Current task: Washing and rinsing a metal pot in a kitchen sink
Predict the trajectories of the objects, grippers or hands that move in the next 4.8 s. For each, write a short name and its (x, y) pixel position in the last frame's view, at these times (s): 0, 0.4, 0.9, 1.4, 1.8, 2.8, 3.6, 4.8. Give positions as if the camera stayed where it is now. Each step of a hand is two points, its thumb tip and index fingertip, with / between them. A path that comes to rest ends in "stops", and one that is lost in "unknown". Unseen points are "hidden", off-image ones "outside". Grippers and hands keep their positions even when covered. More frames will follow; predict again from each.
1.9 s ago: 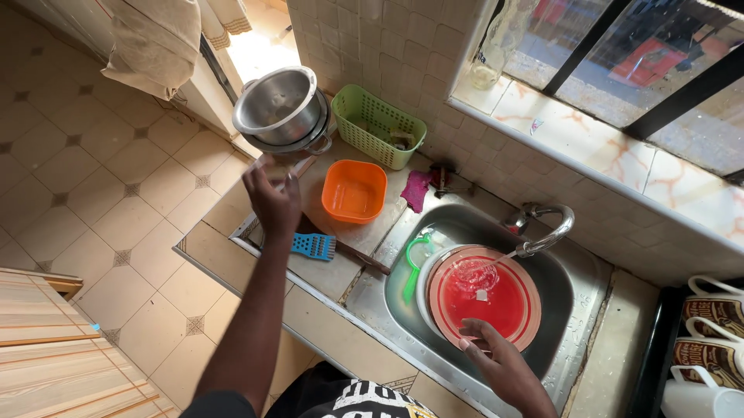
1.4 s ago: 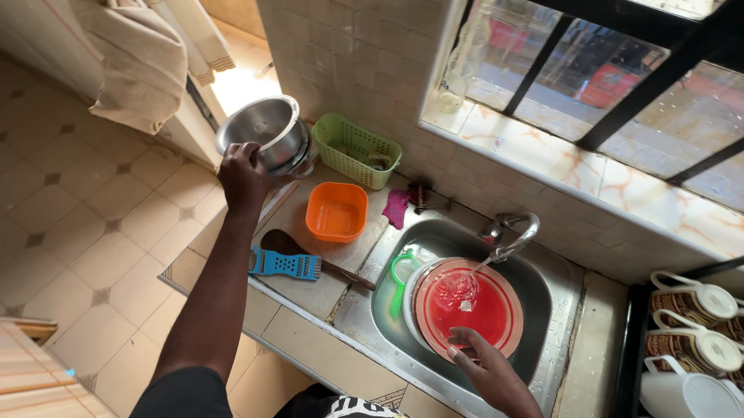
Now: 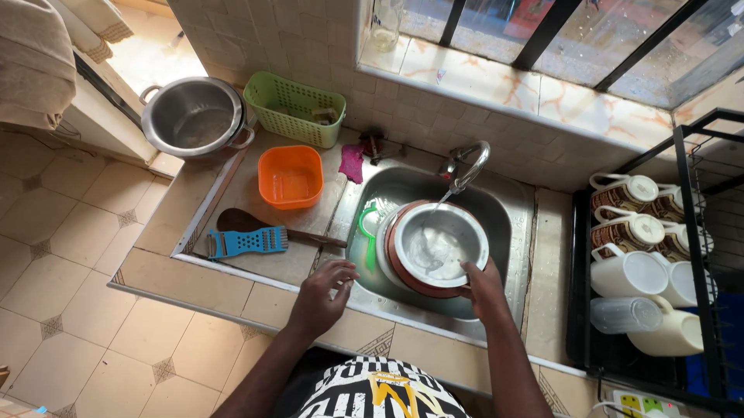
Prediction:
small metal pot: (441, 244) (456, 217) (434, 236) (421, 232) (410, 218) (401, 201) (422, 201) (443, 207)
left hand: (349, 282)/(357, 280) (327, 289)/(336, 282) (298, 280)/(307, 273) (374, 246)/(368, 228) (386, 231)/(363, 212) (378, 212)/(355, 194) (401, 202)/(419, 177) (413, 206)/(429, 180)
right hand: (463, 262)/(472, 253) (480, 237)/(489, 220) (461, 233)/(465, 223) (440, 218)/(444, 208) (429, 212)/(434, 207) (414, 206)/(430, 196) (418, 230)/(412, 221) (410, 247)/(407, 241)

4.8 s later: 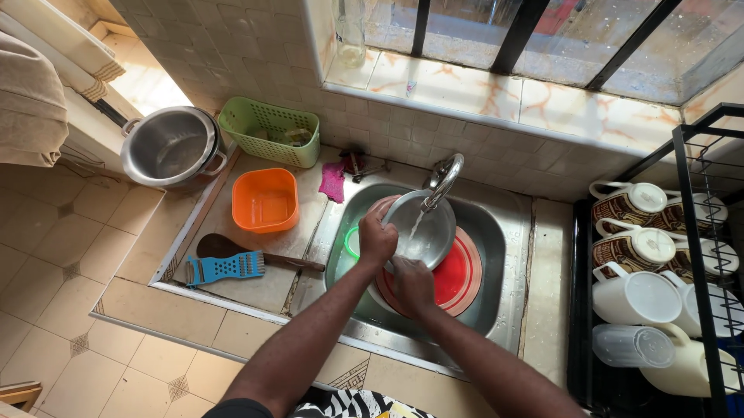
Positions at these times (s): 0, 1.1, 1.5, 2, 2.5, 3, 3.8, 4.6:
small metal pot: (418, 230) (413, 246) (408, 247) (418, 241) (414, 241) (411, 242) (408, 248) (405, 257)
left hand: (386, 229)/(401, 201) (393, 232)/(411, 211) (383, 231)/(410, 209) (389, 241)/(404, 209) (385, 230)/(411, 205) (379, 242)/(394, 214) (377, 248)/(387, 227) (379, 248)/(387, 229)
right hand: (393, 271)/(390, 264) (378, 281)/(387, 284) (410, 276)/(405, 268) (382, 279)/(392, 281) (412, 269)/(417, 268) (376, 279)/(383, 283) (403, 287)/(398, 285) (404, 268)/(407, 270)

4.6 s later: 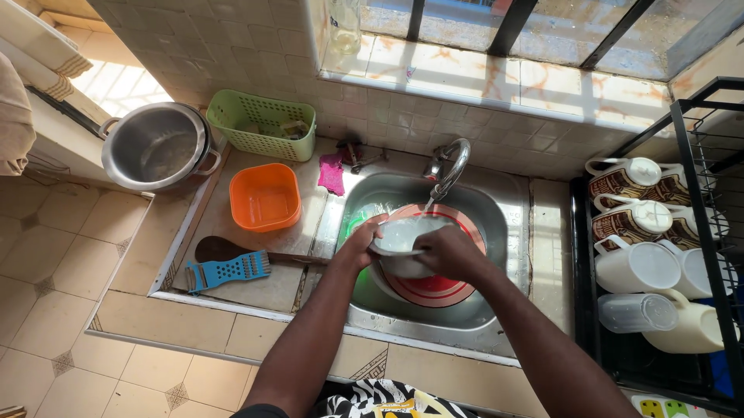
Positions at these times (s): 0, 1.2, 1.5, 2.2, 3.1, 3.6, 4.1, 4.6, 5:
small metal pot: (410, 244) (413, 223) (423, 217) (415, 223) (402, 244) (426, 237) (414, 236) (433, 239) (421, 221)
left hand: (381, 237)/(387, 217) (377, 203)/(402, 206) (380, 201)/(405, 203) (372, 192)/(400, 198) (439, 227)/(438, 221) (417, 207)/(423, 195) (448, 229)/(447, 212) (410, 200)/(416, 201) (398, 222)/(377, 206)
right hand: (414, 255)/(417, 256) (420, 190)/(425, 193) (395, 234)/(391, 214) (447, 183)/(445, 192) (456, 225)/(434, 228) (473, 218)/(447, 223) (463, 219)/(440, 220) (485, 216)/(470, 218) (474, 215)/(449, 216)

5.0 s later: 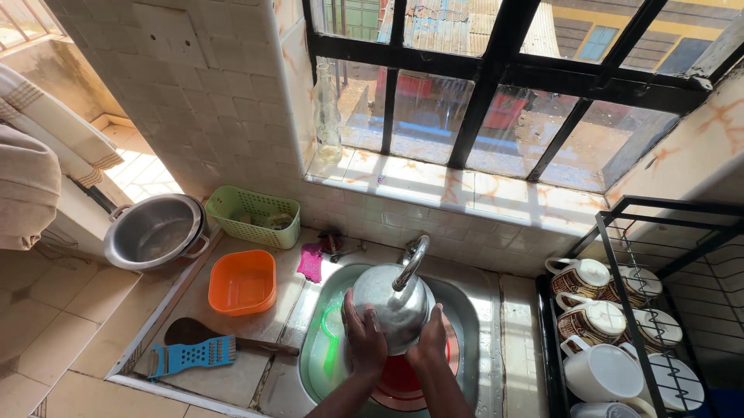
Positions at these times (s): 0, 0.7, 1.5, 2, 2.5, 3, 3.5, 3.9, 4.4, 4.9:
small metal pot: (389, 308) (374, 326) (366, 311) (383, 342) (373, 336) (368, 308) (379, 304) (381, 314) (381, 311) (389, 314)
left hand: (366, 308)/(348, 291) (348, 290)/(340, 297) (322, 308)/(335, 312) (341, 307)/(364, 315) (349, 288)/(361, 311) (344, 306)/(348, 299) (351, 312)/(353, 278) (353, 302)/(374, 276) (354, 300)/(365, 273) (358, 305)/(372, 277)
right hand: (439, 304)/(418, 304) (396, 282)/(392, 286) (397, 310)/(409, 297) (413, 309)/(409, 325) (372, 355)/(392, 348) (384, 347)/(377, 320) (368, 351)/(359, 351) (389, 338)/(379, 333) (371, 342)/(365, 342) (373, 346)/(371, 352)

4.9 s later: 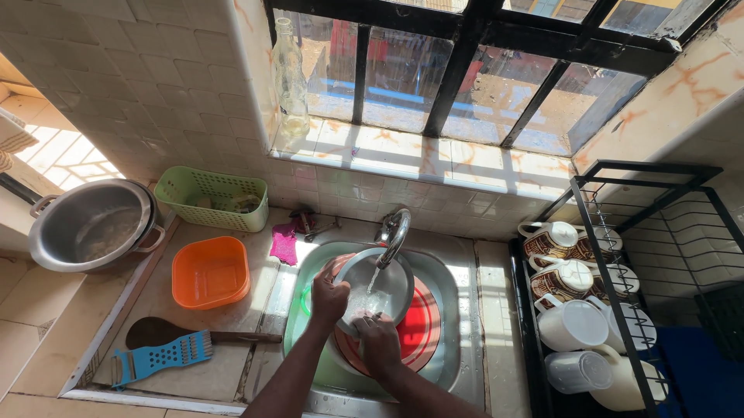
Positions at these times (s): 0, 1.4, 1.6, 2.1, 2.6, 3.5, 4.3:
small metal pot: (373, 291) (393, 311) (377, 282) (381, 290) (387, 290) (390, 297) (391, 321)
left hand: (342, 287)/(354, 257) (361, 314)/(367, 298) (345, 285)/(343, 262) (350, 290)/(344, 269) (357, 287)/(353, 266) (366, 275)/(375, 268) (354, 292)/(357, 309)
right hand: (359, 324)/(357, 330) (357, 323)/(361, 315) (359, 320)/(370, 303) (372, 354)/(375, 338) (388, 353)/(383, 332) (396, 329)/(395, 327) (438, 298)/(417, 309)

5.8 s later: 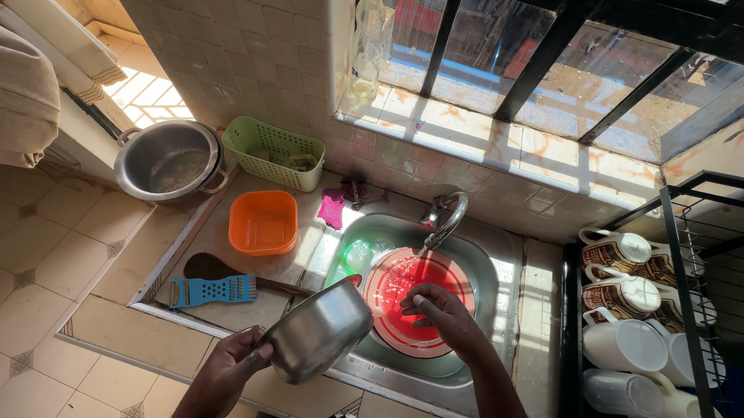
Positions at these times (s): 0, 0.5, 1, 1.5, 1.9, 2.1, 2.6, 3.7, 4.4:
small metal pot: (319, 331) (296, 338) (204, 329) (116, 325) (113, 319) (129, 317) (148, 306) stops
left hand: (271, 346)/(279, 350) (245, 356)/(243, 363) (159, 369)/(161, 370) (132, 368)/(137, 370) (161, 372)/(128, 351) (171, 297)/(153, 282) (204, 219)/(196, 182) (167, 191)/(170, 173) (167, 211)/(156, 208)
right hand: (418, 298)/(407, 301) (418, 299)/(409, 301) (425, 296)/(416, 296) (418, 301)/(408, 302) (420, 301)/(412, 302) (426, 305)/(417, 306) (461, 321)/(449, 320) (457, 319)/(446, 319) (447, 319)/(436, 318)

